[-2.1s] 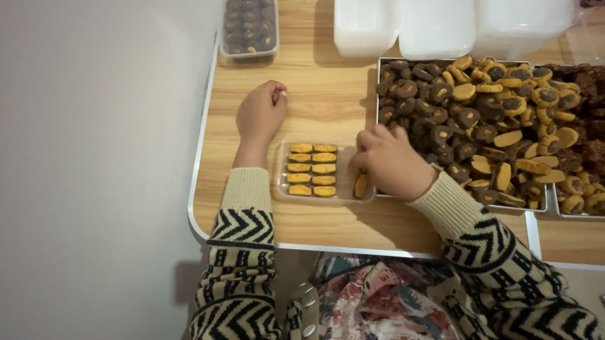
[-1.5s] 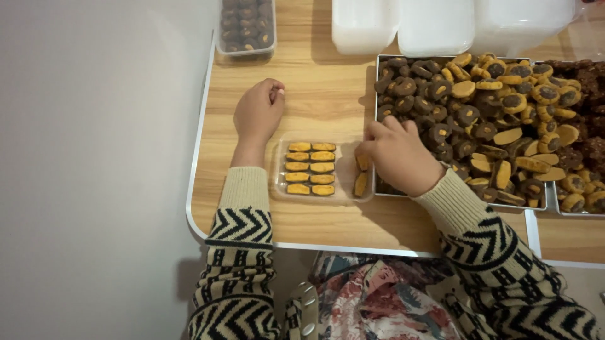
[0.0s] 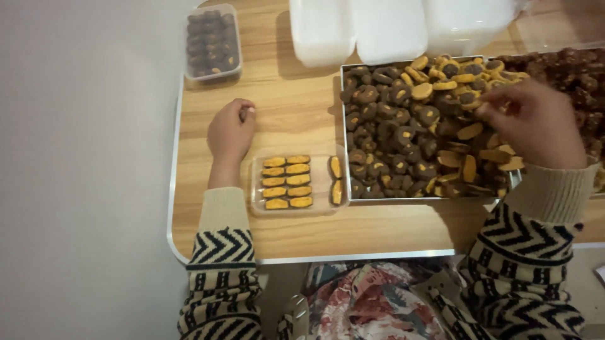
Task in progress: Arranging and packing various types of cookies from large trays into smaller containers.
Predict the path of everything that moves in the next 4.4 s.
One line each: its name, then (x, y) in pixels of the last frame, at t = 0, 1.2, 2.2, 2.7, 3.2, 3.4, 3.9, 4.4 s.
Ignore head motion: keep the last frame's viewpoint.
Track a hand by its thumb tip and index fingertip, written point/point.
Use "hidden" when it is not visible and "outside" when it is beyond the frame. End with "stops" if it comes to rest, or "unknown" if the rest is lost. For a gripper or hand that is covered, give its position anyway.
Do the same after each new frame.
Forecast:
oval yellow and chocolate sandwich cookie: hidden (436, 140) (322, 168) (322, 165) stops
right hand: (479, 108)/(482, 102) (447, 136)/(443, 133) (328, 158)/(322, 151) (330, 178)/(327, 158) (327, 178)/(325, 155) (329, 177)/(326, 149) (458, 124)/(459, 118) (480, 164)/(475, 147)

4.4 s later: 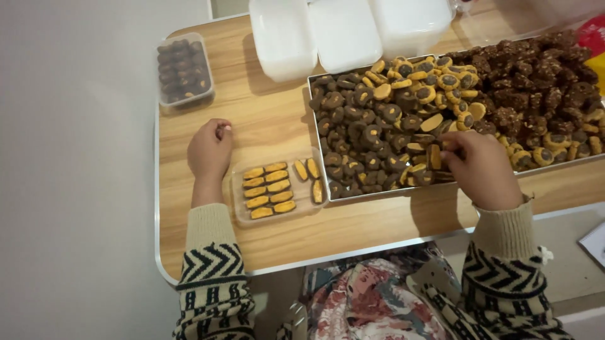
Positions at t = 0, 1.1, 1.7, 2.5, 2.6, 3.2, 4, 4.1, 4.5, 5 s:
oval yellow and chocolate sandwich cookie: (435, 157) (385, 131) (297, 173) (296, 172) stops
flat oval tan-topped cookie: (467, 150) (467, 150) (467, 150) (467, 150) (467, 150) (467, 150) (470, 147) (470, 147) (471, 146) (459, 139)
right hand: (444, 153)/(438, 138) (403, 138)/(393, 115) (297, 170)/(290, 163) (302, 177)/(298, 160) (302, 178)/(297, 159) (309, 164)/(306, 153) (367, 131)/(376, 114) (432, 101)/(440, 103) (476, 132)/(478, 136) (464, 142)/(468, 139)

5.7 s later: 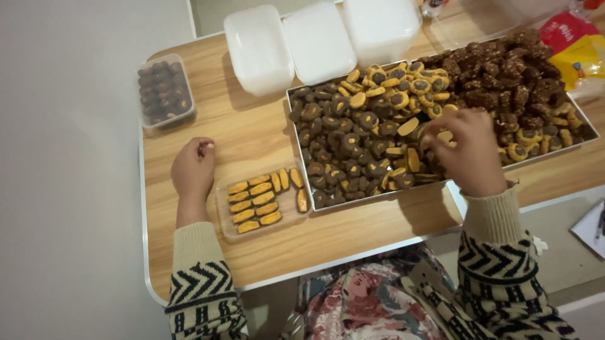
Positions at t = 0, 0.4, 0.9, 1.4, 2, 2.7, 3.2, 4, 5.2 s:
flat oval tan-topped cookie: (443, 147) (449, 150) (435, 157) (441, 146) stops
oval yellow and chocolate sandwich cookie: hidden hidden hidden (446, 171) (446, 171) (442, 173) (440, 171) (448, 173) (290, 205)
right hand: (421, 139)/(424, 135) (458, 127)/(451, 126) (448, 165)/(441, 156) (446, 148)/(448, 132) (447, 155)/(439, 149) (451, 168)/(442, 166) (446, 174)/(442, 167) (450, 186)/(452, 174) (293, 196)/(288, 196)

